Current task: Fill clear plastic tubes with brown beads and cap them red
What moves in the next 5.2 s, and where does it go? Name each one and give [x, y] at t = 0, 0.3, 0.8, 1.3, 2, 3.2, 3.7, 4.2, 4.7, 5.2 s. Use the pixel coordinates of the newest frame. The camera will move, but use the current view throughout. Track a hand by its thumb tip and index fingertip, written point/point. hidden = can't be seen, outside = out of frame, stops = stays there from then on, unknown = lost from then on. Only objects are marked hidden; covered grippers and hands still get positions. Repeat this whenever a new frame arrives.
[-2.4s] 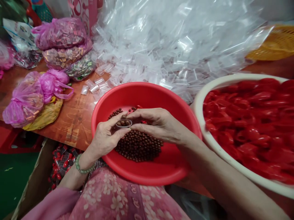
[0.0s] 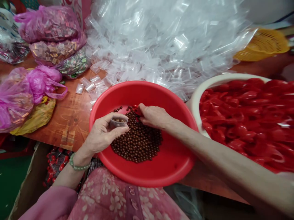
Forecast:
clear plastic tube: [118, 122] [111, 125] [109, 126] [112, 125] [120, 132] [119, 133] [75, 169] hidden hidden hidden
red plastic cap: [138, 112] [128, 119] [128, 125] [122, 123] [122, 122] [121, 121] [84, 165] hidden hidden hidden
clear plastic tube: [80, 89] [80, 89] [80, 89] [80, 89] [80, 89] [80, 89] [80, 89] [80, 89] [82, 93] [75, 108]
left hand: [128, 129]/[127, 122] [127, 126]/[120, 122] [124, 127]/[117, 123] [123, 129]/[120, 121] [134, 141]/[134, 132] [113, 112]/[125, 123] [81, 159]/[88, 172] [79, 104]/[84, 99] [76, 104]/[86, 96] [77, 110]/[77, 109]
right hand: [140, 117]/[139, 110] [134, 122]/[133, 121] [130, 130]/[133, 124] [126, 128]/[120, 126] [123, 126]/[120, 125] [116, 138]/[112, 119] [115, 144]/[103, 136] [123, 116]/[128, 111] [121, 137]/[121, 132] [115, 116]/[119, 111]

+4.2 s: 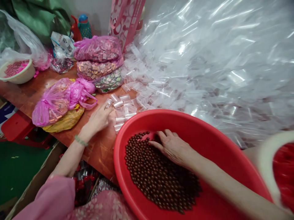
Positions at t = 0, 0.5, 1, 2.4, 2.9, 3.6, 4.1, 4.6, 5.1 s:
clear plastic tube: [108, 103] [110, 106] [101, 118] [155, 164] [159, 154] [191, 161] [169, 164] [163, 164] [165, 159]
handful of brown beads: hidden hidden hidden [179, 158] [176, 148] [183, 147] [199, 154] [191, 156] hidden
left hand: [107, 116]/[112, 112] [102, 115]/[113, 109] [102, 121]/[102, 119] [162, 173]/[158, 168] [164, 159]/[155, 147] [191, 167]/[195, 151] [167, 172]/[170, 148] [166, 172]/[171, 148] [177, 174]/[177, 162]
right hand: [149, 140]/[155, 137] [143, 164]/[143, 158] [142, 139]/[146, 134] [196, 127]/[174, 144] [192, 130]/[177, 137] [194, 135]/[181, 141] [222, 120]/[196, 138] [209, 128]/[186, 145] [272, 153]/[198, 157]

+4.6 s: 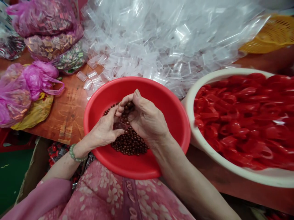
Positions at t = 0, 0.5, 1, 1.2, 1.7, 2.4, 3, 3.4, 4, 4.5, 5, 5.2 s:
clear plastic tube: [120, 125] [118, 120] [119, 119] [115, 119] [114, 121] [114, 117] [110, 124] [115, 124] [113, 122] [114, 123] [117, 124] [116, 125]
red plastic cap: hidden hidden hidden hidden hidden [136, 112] [142, 108] [137, 118] [125, 125] [127, 120] [129, 114] [121, 116]
left hand: [125, 131]/[127, 112] [128, 129]/[130, 120] [127, 128]/[128, 120] [126, 127]/[127, 121] [125, 127]/[127, 122] [124, 123]/[124, 117] [126, 130]/[122, 125] [134, 131]/[126, 122] [128, 129]/[123, 121] [123, 128]/[122, 121] [131, 131]/[129, 125] [131, 132]/[128, 126]
right hand: [134, 84]/[126, 104] [158, 90]/[129, 110] [138, 119]/[121, 109] [128, 130]/[118, 111] [113, 140]/[112, 109] [142, 114]/[140, 114] [141, 105]/[142, 99] [135, 115]/[142, 108] [129, 130]/[120, 120] [126, 134]/[118, 120] [130, 119]/[124, 110] [125, 119]/[120, 115]

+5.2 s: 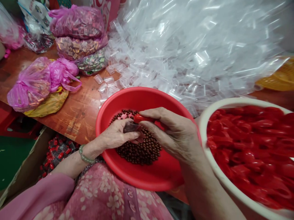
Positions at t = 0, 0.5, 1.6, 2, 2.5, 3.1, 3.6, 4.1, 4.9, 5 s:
red plastic cap: [140, 119] [152, 119] [135, 120] [138, 121] [132, 118] hidden hidden hidden hidden hidden
clear plastic tube: [99, 79] [99, 79] [99, 79] [99, 79] [99, 79] [99, 79] [102, 80] [95, 85] [132, 128] [132, 128]
left hand: [147, 137]/[142, 131] [146, 135]/[143, 131] [127, 103]/[138, 135] [139, 113]/[143, 124] [129, 114]/[135, 127] [63, 128]/[65, 125] [103, 76]/[102, 77] [101, 80]/[96, 80] [138, 136]/[140, 130] [137, 137]/[140, 131]
right hand: [143, 123]/[139, 117] [151, 123]/[150, 115] [122, 136]/[131, 116] [126, 135]/[134, 116] [127, 138]/[139, 109] [133, 123]/[131, 120] [127, 124]/[133, 118] [120, 152]/[120, 152] [163, 92]/[145, 107] [158, 94]/[144, 107]

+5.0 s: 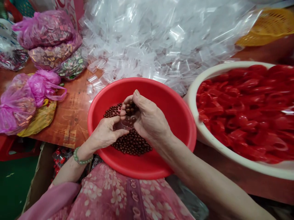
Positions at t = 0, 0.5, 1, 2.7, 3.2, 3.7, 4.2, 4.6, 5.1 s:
clear plastic tube: [123, 125] [120, 125] [122, 128] [147, 127] [131, 124] [125, 126] [127, 131] [123, 128] [124, 131]
red plastic cap: hidden hidden hidden hidden [146, 123] [142, 123] [135, 118] [145, 117] [130, 119]
left hand: [130, 133]/[131, 125] [127, 132]/[129, 125] [129, 133]/[129, 128] [161, 133]/[154, 125] [148, 129]/[140, 120] [140, 132]/[141, 124] [138, 135]/[139, 133] [133, 132]/[136, 131] [135, 136]/[139, 129]
right hand: [134, 88]/[127, 102] [127, 99]/[127, 104] [136, 107]/[133, 114] unknown

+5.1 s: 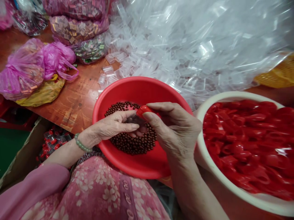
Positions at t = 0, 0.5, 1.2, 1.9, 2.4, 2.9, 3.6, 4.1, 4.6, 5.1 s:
clear plastic tube: [136, 120] [135, 120] [131, 117] [127, 124] [130, 127] [177, 104] [133, 120] [113, 146] hidden hidden
red plastic cap: [144, 111] [142, 113] [137, 112] [131, 112] [132, 119] [195, 95] [139, 109] [114, 135] hidden hidden
left hand: [145, 128]/[147, 125] [140, 127]/[142, 126] [146, 121]/[137, 126] [131, 100]/[137, 125] unknown
right hand: [144, 112]/[147, 107] [142, 116]/[145, 113] [124, 128]/[137, 107] [121, 128]/[128, 107] [121, 131]/[127, 113] [142, 114]/[174, 89] [125, 125]/[136, 103] [108, 147]/[106, 130] [133, 126]/[129, 120] [122, 124]/[129, 119]

